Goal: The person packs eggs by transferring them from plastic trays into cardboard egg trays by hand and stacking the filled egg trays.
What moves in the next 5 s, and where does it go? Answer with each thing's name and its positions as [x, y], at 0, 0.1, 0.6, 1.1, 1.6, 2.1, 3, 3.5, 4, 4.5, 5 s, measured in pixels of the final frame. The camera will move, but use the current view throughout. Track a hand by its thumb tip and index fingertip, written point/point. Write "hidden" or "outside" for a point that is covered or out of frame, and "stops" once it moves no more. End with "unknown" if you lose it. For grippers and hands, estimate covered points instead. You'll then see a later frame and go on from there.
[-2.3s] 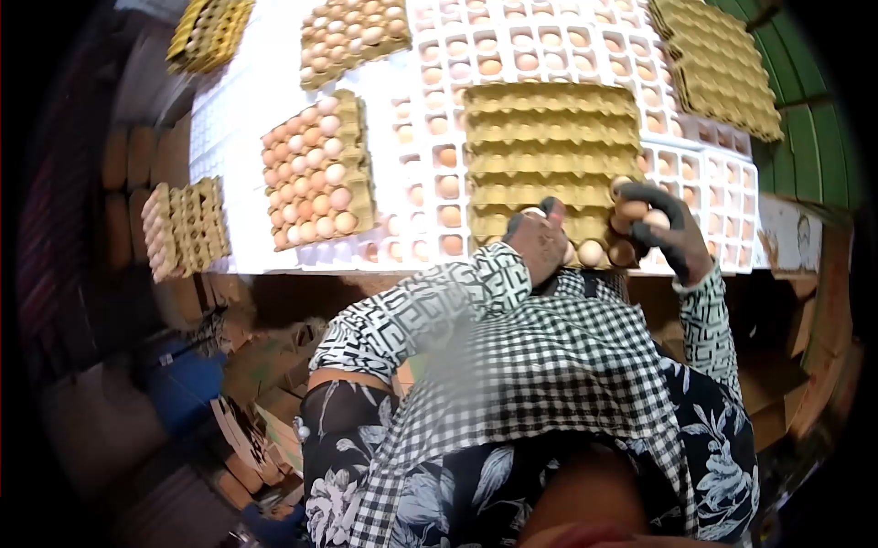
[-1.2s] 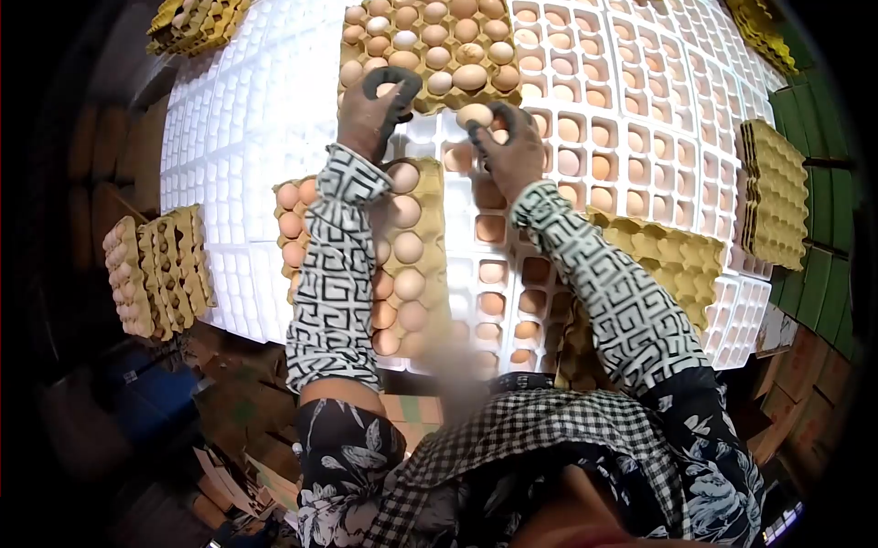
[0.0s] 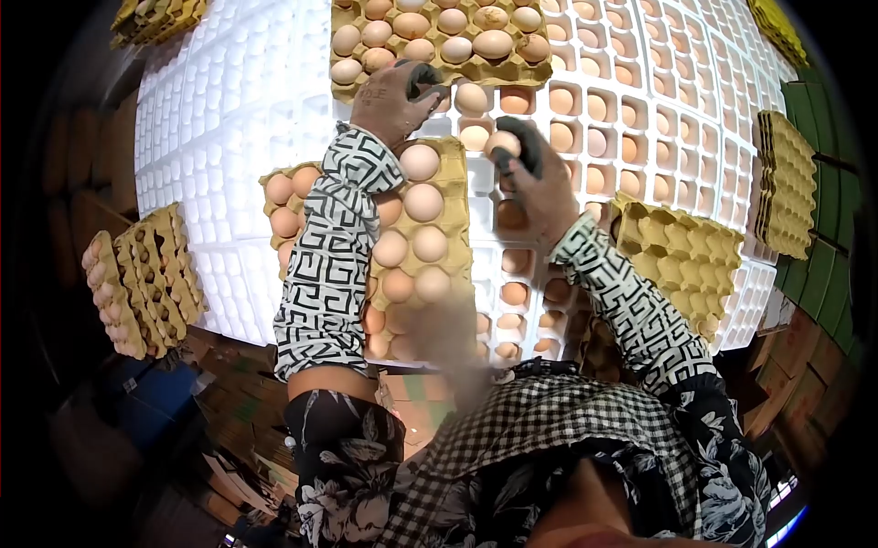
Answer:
cardboard tray of mixed-colour eggs: [439, 27] [439, 27] [439, 27] [439, 27] [439, 27] [439, 27] [439, 27] outside outside [629, 10] [629, 10]
cream egg: [706, 295] [706, 295] [706, 295] [706, 295] [743, 296] hidden hidden hidden hidden hidden hidden
pale egg: hidden hidden hidden [715, 302] [715, 302] [715, 302] [715, 302] [715, 302] [715, 302] [715, 302] [747, 300]
pinkish egg: [503, 144] [517, 138] [523, 142] hidden hidden hidden hidden hidden hidden hidden hidden
left hand: [437, 92]/[428, 78] [439, 91]/[430, 74] [486, 119]/[477, 82] [628, 228]/[629, 201] [693, 368]/[693, 337] [688, 320]/[708, 289] [346, 4]/[320, 16] [375, 23]/outside outside [653, 207]/[637, 188] [682, 320]/[689, 288]
right hand: [503, 165]/[501, 130] [490, 193]/[482, 151] [551, 164]/[546, 133] [750, 317]/[751, 306] [747, 308]/[737, 294] [721, 338]/[704, 325] [677, 108]/[659, 104] outside/[547, 1] [693, 11]/[682, 15] [761, 266]/[754, 251] [748, 304]/[739, 290]

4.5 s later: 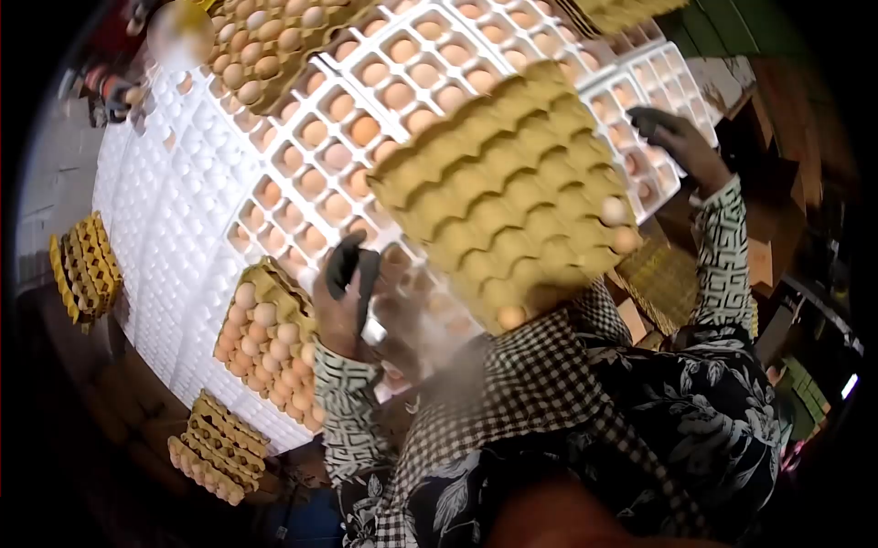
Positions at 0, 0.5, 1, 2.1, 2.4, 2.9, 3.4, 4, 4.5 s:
cardboard egg tray: [505, 195] [505, 195] [505, 195] [505, 195] [505, 195] [505, 195] [525, 206] outside outside
stack of empty cardboard egg trays: [624, 10] [624, 10] [624, 10] [624, 10] [624, 10] [624, 10] [624, 10] [624, 10] outside
pale egg: [613, 210] [648, 196] hidden hidden hidden hidden hidden hidden hidden
brown egg: [623, 240] [623, 240] [645, 215] hidden hidden hidden hidden hidden hidden
tan egg: [510, 316] [510, 316] [510, 316] [212, 228] hidden hidden hidden hidden hidden
left hand: [369, 256]/[362, 235] [539, 298]/[519, 264] [484, 345]/[471, 305] [197, 203]/[187, 196] [215, 185]/[200, 169] [252, 280]/[245, 254] [495, 328]/[460, 301] [512, 307]/[483, 284] [522, 285]/[478, 263]
right hand: [648, 130]/[633, 113] [653, 200]/[635, 185] [651, 224]/[634, 193] [226, 197]/[209, 189] [243, 189]/[223, 175] [369, 146]/[360, 124] [644, 196]/[641, 150] [680, 1]/outside [672, 20]/outside

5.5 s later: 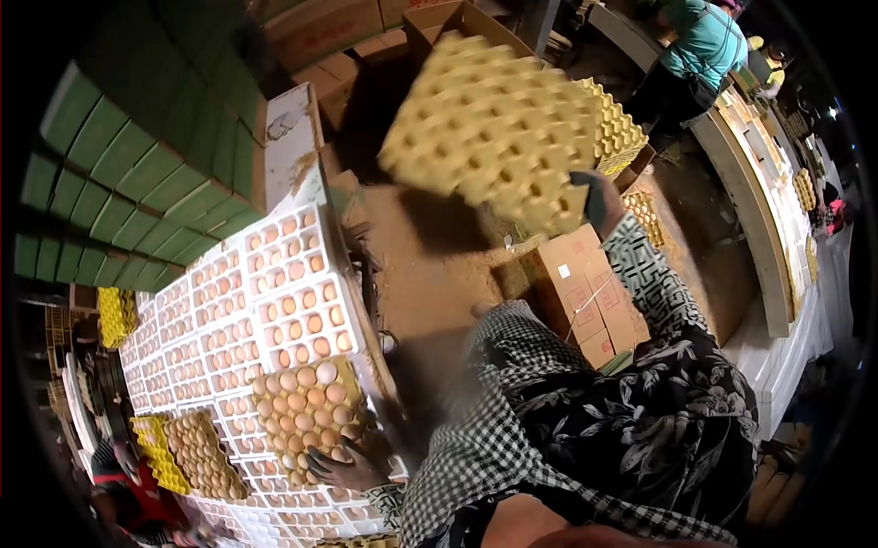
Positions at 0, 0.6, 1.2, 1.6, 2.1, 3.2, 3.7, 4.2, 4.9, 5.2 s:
stack of empty cardboard egg trays: [494, 130] [574, 100] [574, 96] [580, 96] hidden hidden hidden hidden hidden hidden
cardboard tray of brown eggs: [357, 543] [357, 543] [357, 543] [357, 543] [357, 543] [325, 538] [295, 444] stops
left hand: [341, 440]/[306, 449] [454, 309]/[431, 299] [449, 357]/[431, 359] [454, 403]/[440, 408] outside outside [310, 501]/[294, 502] [296, 490]/[294, 501] [287, 501]/[266, 503] [272, 495]/[265, 494]
right hand: [574, 167]/[561, 173] [582, 151]/[584, 142] [587, 139]/[584, 141] [556, 146]/[554, 146] [360, 497]/[353, 493] [278, 538]/[284, 521] [253, 397]/[264, 391] [279, 453]/[257, 452] [252, 463]/[236, 462] [242, 459]/[237, 459]

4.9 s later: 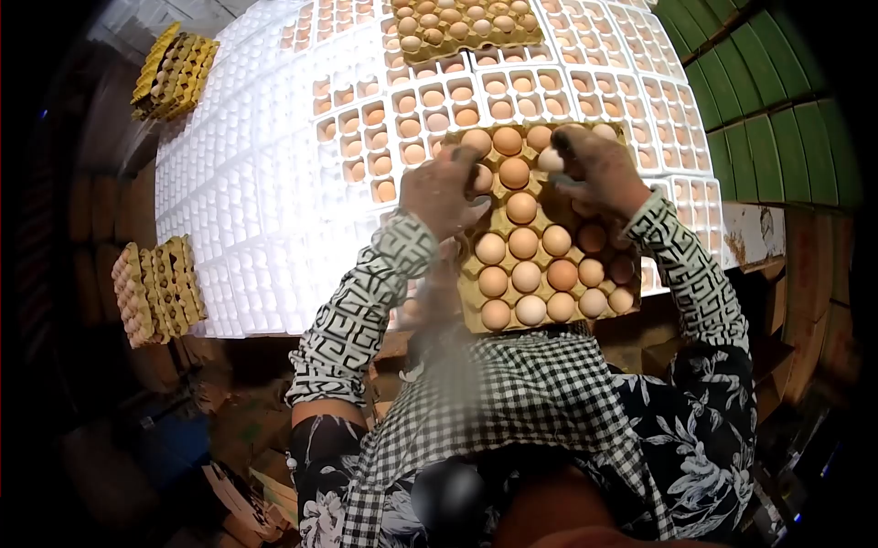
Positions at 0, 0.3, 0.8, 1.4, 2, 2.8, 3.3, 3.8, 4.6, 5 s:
brown egg: [476, 141] [464, 118] [306, 203] [291, 187] hidden hidden hidden hidden hidden hidden
brown egg: hidden hidden [297, 220] [295, 211] [297, 157] hidden hidden hidden hidden hidden
tan egg: hidden hidden [469, 143] [303, 138] hidden hidden hidden hidden hidden hidden
brown egg: [508, 140] [508, 140] [508, 140] [508, 140] [508, 140] [508, 140] [554, 63] [399, 134] hidden hidden
pale egg: hidden hidden hidden hidden hidden [624, 111] [612, 94] [594, 71] [255, 144] hidden
left hand: [480, 197]/[473, 153] [476, 161]/[468, 141] [315, 214]/[300, 202] [299, 216]/[288, 201] [305, 152]/[300, 141] [563, 57]/[562, 60] [588, 76]/[577, 55] [390, 150]/[374, 128] [240, 131]/[236, 122] [265, 134]/[258, 123]
right hand: [559, 177]/[560, 147] [548, 145]/[544, 133] [475, 158]/[476, 121] [303, 165]/[302, 142] [523, 109]/[530, 77] [627, 114]/[643, 115] [623, 101]/[616, 78] [623, 89]/[596, 77] [258, 164]/[250, 147] [266, 205]/[255, 178]

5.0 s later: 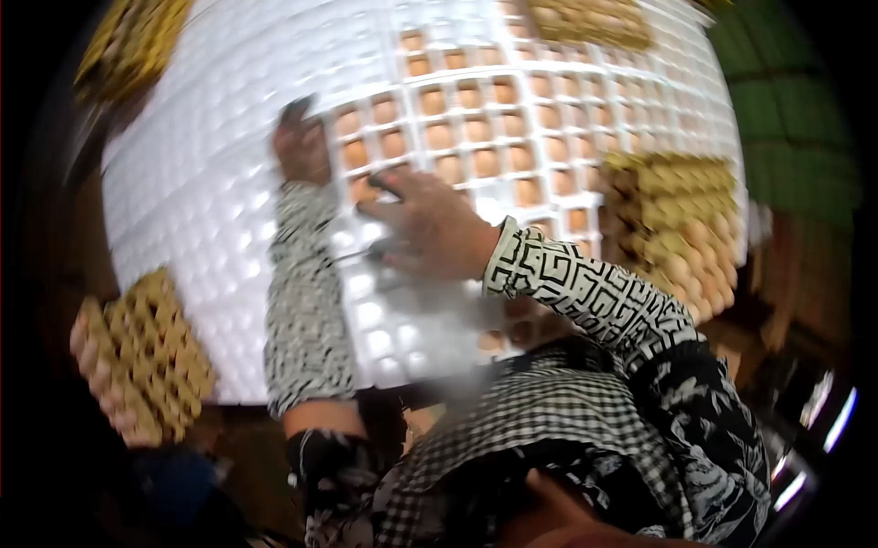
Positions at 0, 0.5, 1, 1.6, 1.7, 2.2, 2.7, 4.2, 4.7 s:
tan egg: hidden [642, 202] [642, 202] [631, 149] [617, 165] hidden hidden hidden hidden
tan egg: hidden [651, 222] [651, 222] [651, 222] [651, 222] [651, 222] [373, 194] hidden hidden
brown egg: hidden hidden [727, 225] [727, 225] [727, 225] [731, 220] [511, 161] hidden hidden
left hand: [320, 119]/[309, 99] [660, 234]/[670, 207] [714, 196]/[703, 174] [727, 195]/[717, 166] [720, 209]/[704, 186] [678, 249]/[678, 229] [385, 220]/[357, 196] [704, 254]/[713, 229] [711, 245]/[712, 221]
right hand: [385, 250]/[364, 204] [711, 211]/[720, 197] [768, 196]/[754, 190] [769, 216]/[760, 191] [739, 226]/[740, 198] [738, 231]/[739, 204] [519, 187]/[525, 153] [801, 204]/[791, 186] [771, 210]/[762, 190]

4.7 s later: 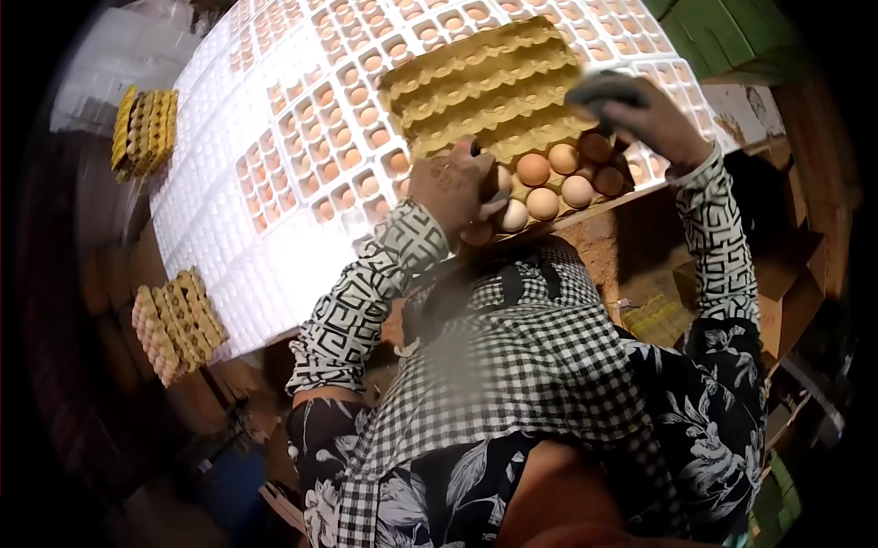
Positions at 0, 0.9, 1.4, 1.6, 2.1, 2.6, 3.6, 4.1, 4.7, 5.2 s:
whitish egg: [512, 215] [512, 215] [512, 215] [512, 215] [469, 167] [473, 183] hidden hidden hidden hidden
brown egg: hidden hidden hidden hidden [571, 167] [501, 142] [292, 289] hidden hidden hidden
tan egg: hidden hidden hidden hidden [575, 198] [575, 198] [575, 198] [575, 198] [453, 225] [443, 227]
left hand: [492, 200]/[483, 168] [292, 235]/[279, 220] [301, 243]/[290, 227] [384, 277]/[370, 234] [497, 168]/[489, 150] [497, 170]/[504, 143] [306, 310]/[284, 299] [305, 304]/[298, 291] [464, 246]/[464, 212] [466, 249]/[454, 223]
right hand: [594, 115]/[574, 92] [317, 252]/[322, 231] [362, 260]/[346, 227] [539, 244]/[517, 199] [643, 151]/[644, 112] [643, 178]/[623, 145] [268, 294]/[256, 280] [399, 303]/[396, 289] [600, 372]/[598, 367] [627, 312]/[643, 304]

